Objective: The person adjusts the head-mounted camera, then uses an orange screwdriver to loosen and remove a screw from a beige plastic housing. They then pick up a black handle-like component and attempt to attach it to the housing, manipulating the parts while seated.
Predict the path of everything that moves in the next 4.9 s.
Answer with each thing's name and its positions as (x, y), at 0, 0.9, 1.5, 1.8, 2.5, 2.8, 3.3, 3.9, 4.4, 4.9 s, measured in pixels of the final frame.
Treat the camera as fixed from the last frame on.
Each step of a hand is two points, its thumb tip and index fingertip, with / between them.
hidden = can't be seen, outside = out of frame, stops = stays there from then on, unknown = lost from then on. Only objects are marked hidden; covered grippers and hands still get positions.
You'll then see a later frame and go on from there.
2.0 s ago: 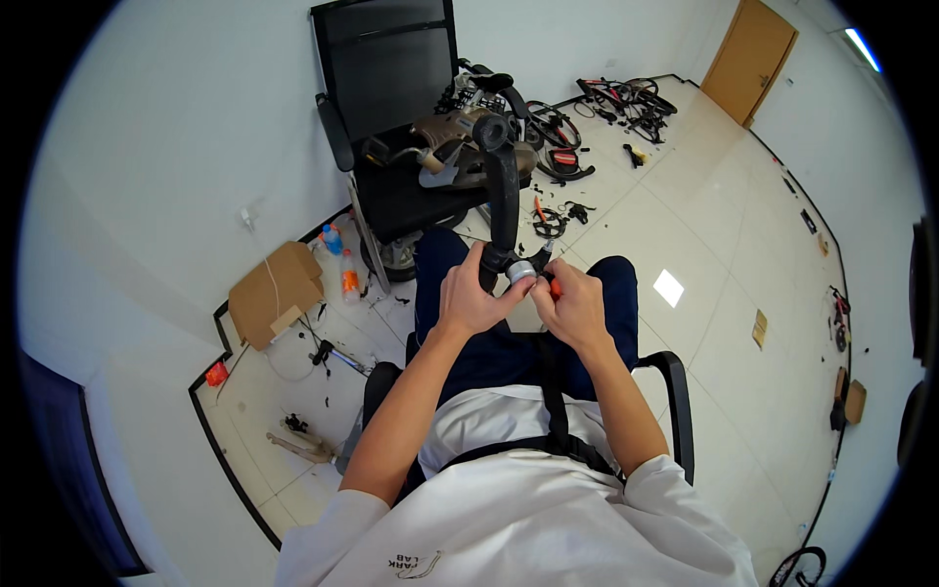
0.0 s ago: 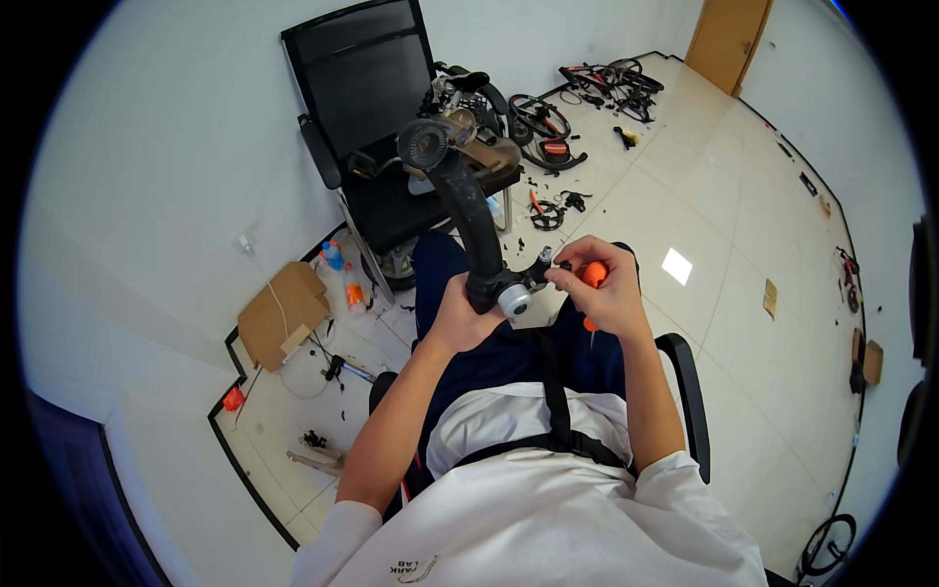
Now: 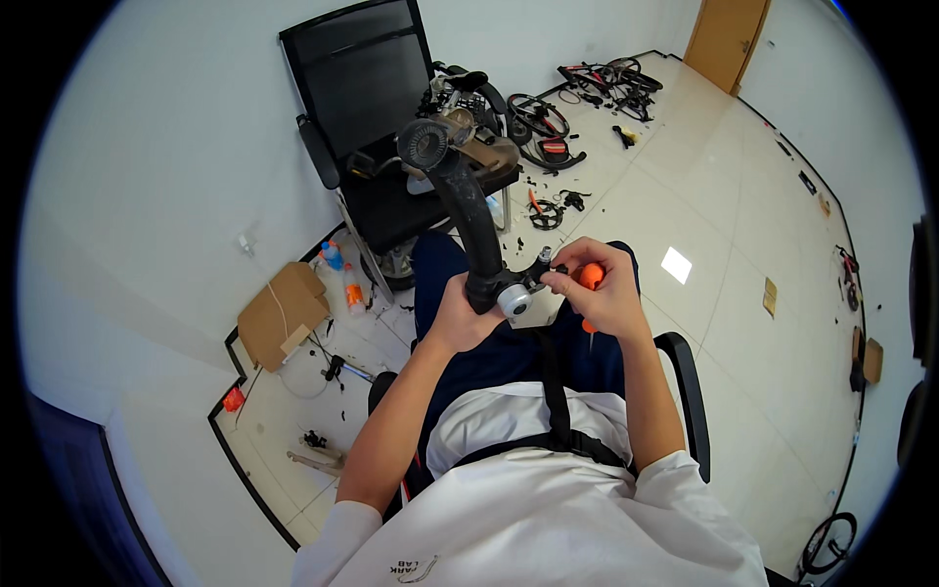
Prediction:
black handlebar piece with brake lever and silver bell: (486, 276) (521, 268) (583, 225) (588, 230) (595, 230) (618, 242) (622, 256) (623, 278) (631, 274) (636, 281)
orange screwdriver: (591, 304) (595, 329) (673, 312) (683, 294) (712, 277) (728, 282) (727, 306) (720, 302) (720, 319) (711, 336)
left hand: (511, 305)/(511, 291) (543, 306)/(540, 285) (616, 275)/(601, 262) (614, 281)/(595, 265) (619, 275)/(597, 251) (625, 287)/(609, 259) (626, 301)/(613, 274) (628, 336)/(635, 308) (632, 340)/(638, 318) (636, 333)/(638, 309)
right hand: (546, 279)/(557, 267) (589, 284)/(579, 268) (669, 258)/(662, 231) (659, 260)/(666, 233) (668, 264)/(684, 256) (681, 287)/(702, 279) (683, 304)/(687, 287) (684, 339)/(670, 286) (685, 339)/(669, 303) (682, 332)/(674, 306)

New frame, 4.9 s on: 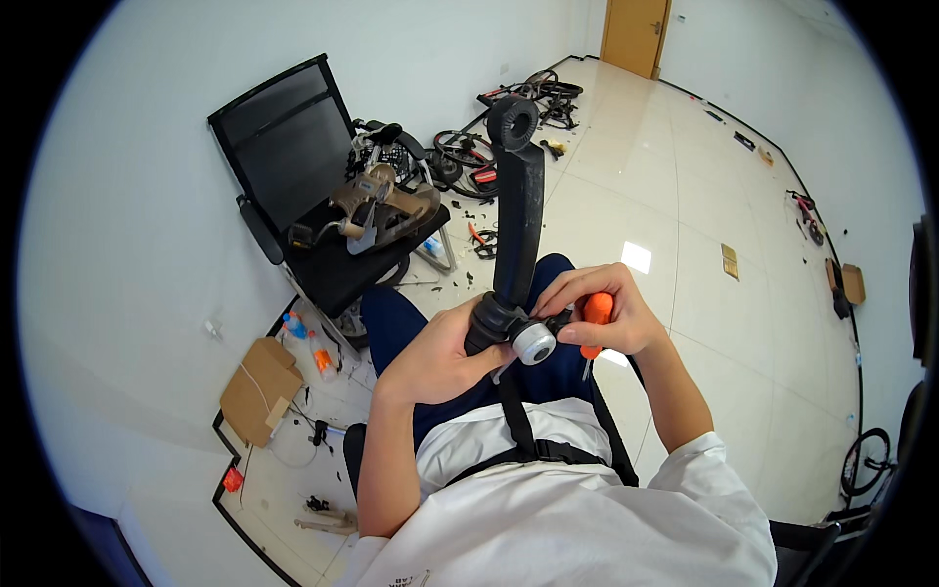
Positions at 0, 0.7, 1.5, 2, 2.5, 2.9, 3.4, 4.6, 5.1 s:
black handlebar piece with brake lever and silver bell: (505, 304) (496, 301) (462, 273) (444, 252) (427, 247) (423, 303) (418, 300) (456, 288) (480, 291)
orange screwdriver: (594, 335) (602, 332) (621, 324) (577, 323) (550, 299) (597, 325) hidden (652, 216) (644, 180)
left hand: (516, 350)/(517, 327) (512, 345)/(514, 320) (489, 319)/(485, 310) (475, 289)/(469, 300) (460, 293)/(459, 290) (489, 334)/(478, 298) (478, 336)/(469, 296) (419, 318)/(407, 307) (475, 342)/(457, 348)
right hand: (561, 338)/(548, 317) (567, 329)/(548, 282) (583, 299)/(590, 255) (550, 307)/(536, 231) (539, 296)/(527, 217) (546, 316)/(540, 250) (547, 354)/(512, 318) (583, 215)/(574, 203) (570, 194)/(548, 181)

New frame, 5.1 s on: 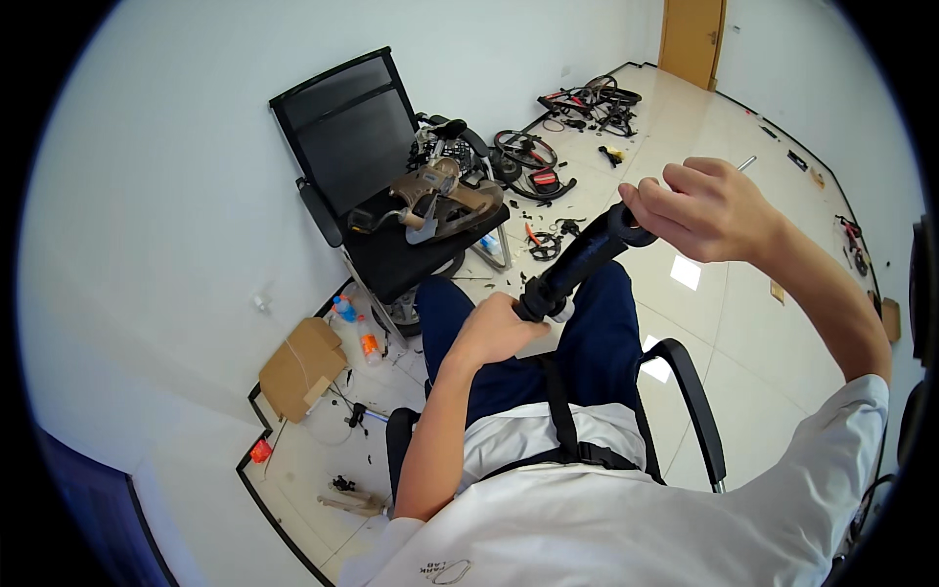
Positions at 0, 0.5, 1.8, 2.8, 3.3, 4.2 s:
black handlebar piece with brake lever and silver bell: (558, 280) (552, 278) (577, 280) (599, 295) (588, 290) (502, 305)
orange screwdriver: (712, 194) hidden hidden hidden hidden (668, 271)
left hand: (543, 329)/(524, 335) (548, 324)/(529, 331) (534, 316)/(513, 303) (526, 328)/(516, 320) (492, 299)/(502, 334) (483, 307)/(475, 296)
right hand: (648, 200)/(632, 186) (652, 207)/(628, 188) (656, 308)/(671, 293) (674, 332)/(687, 314) (666, 316)/(679, 302) (681, 208)/(683, 227)

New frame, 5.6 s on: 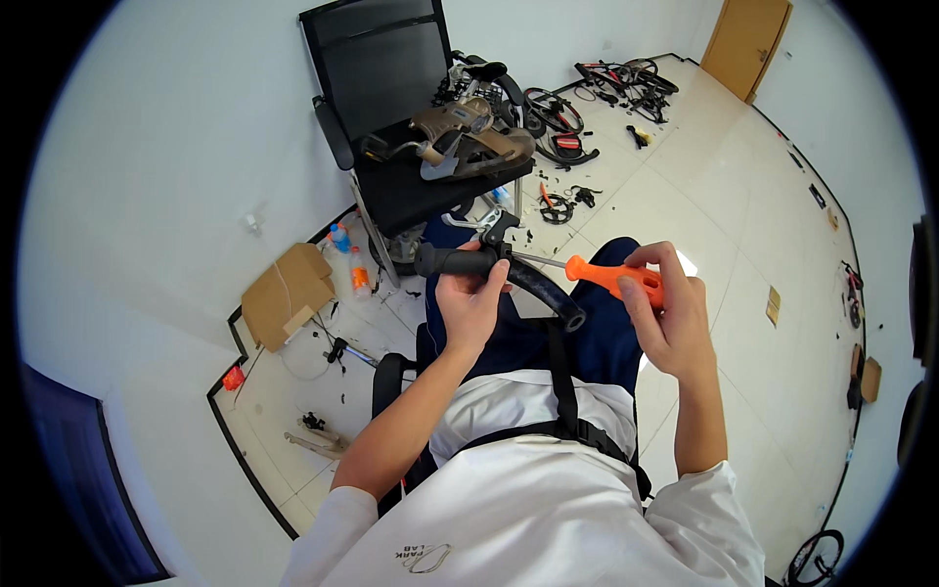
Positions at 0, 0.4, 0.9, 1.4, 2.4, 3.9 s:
black handlebar piece with brake lever and silver bell: (506, 264) (506, 261) (505, 255) (493, 260) (492, 284) (518, 262)
orange screwdriver: (590, 273) (605, 281) (598, 267) (686, 274) (626, 296) (629, 285)
left hand: (504, 264)/(483, 243) (503, 264)/(479, 239) (504, 258)/(482, 236) (478, 250)/(472, 235) (481, 249)/(504, 274) (496, 250)/(498, 237)
right hand: (626, 283)/(636, 270) (633, 303)/(644, 284) (617, 278)/(641, 272) (722, 272)/(720, 276) (669, 291)/(656, 291) (673, 288)/(650, 307)

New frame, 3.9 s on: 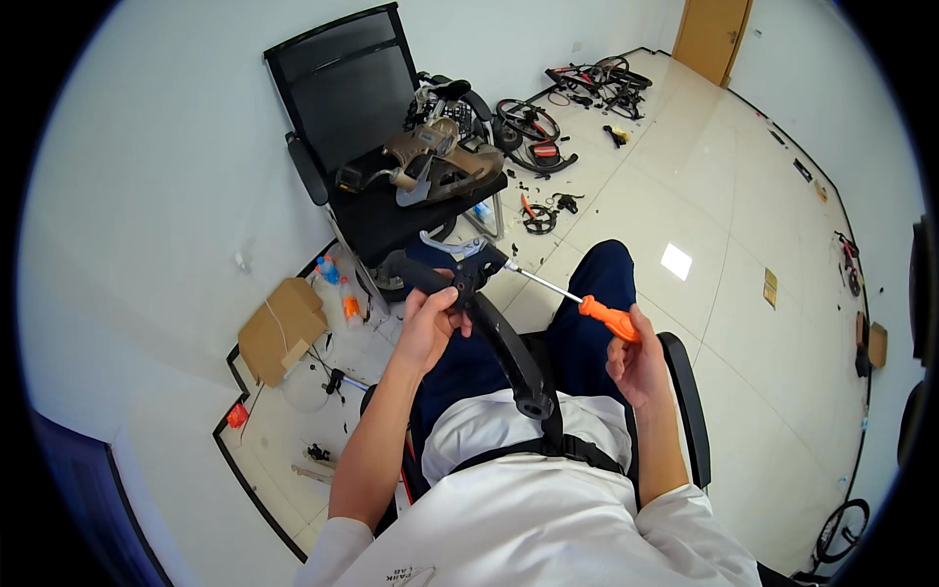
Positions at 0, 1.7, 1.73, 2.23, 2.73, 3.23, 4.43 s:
black handlebar piece with brake lever and silver bell: (474, 298) (426, 335) (425, 336) (440, 335) (435, 341) (437, 323) (412, 316)
orange screwdriver: (593, 308) (518, 361) (517, 361) (534, 328) (536, 336) (531, 303) (469, 288)
left hand: (449, 289)/(453, 275) (398, 279)/(431, 299) (398, 279)/(431, 301) (425, 286)/(448, 286) (420, 291)/(447, 286) (431, 280)/(455, 280) (395, 283)/(414, 294)
right hand: (640, 307)/(617, 329) (504, 369)/(520, 367) (503, 370)/(519, 367) (525, 337)/(541, 333) (532, 342)/(548, 335) (526, 308)/(542, 300) (447, 310)/(455, 306)

